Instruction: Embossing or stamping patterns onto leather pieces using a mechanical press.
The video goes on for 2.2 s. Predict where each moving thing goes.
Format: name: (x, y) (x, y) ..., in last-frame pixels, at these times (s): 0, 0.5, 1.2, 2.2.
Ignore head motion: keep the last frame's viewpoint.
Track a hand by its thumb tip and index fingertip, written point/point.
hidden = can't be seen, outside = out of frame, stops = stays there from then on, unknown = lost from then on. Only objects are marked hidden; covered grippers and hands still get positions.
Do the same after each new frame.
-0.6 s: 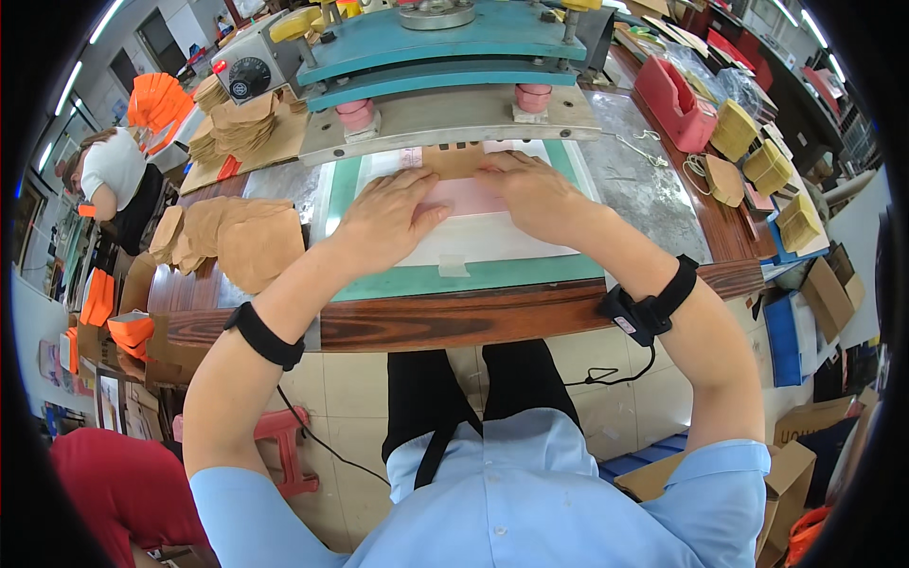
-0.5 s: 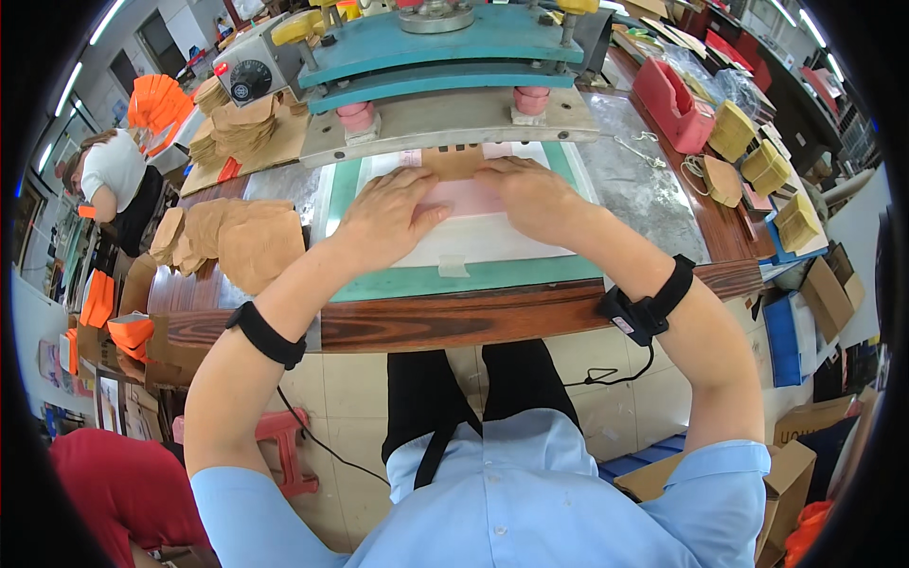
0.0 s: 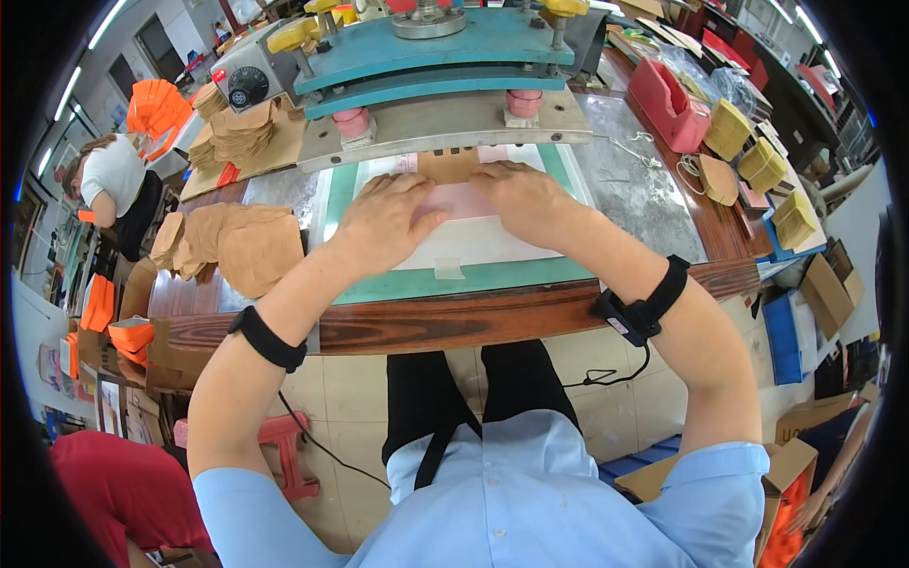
left hand: (440, 217)/(427, 184) (435, 215)/(421, 180) (361, 288)/(381, 284) (341, 269)/(358, 247)
right hand: (500, 196)/(484, 182) (511, 193)/(487, 178) (553, 262)/(529, 258) (570, 256)/(556, 232)

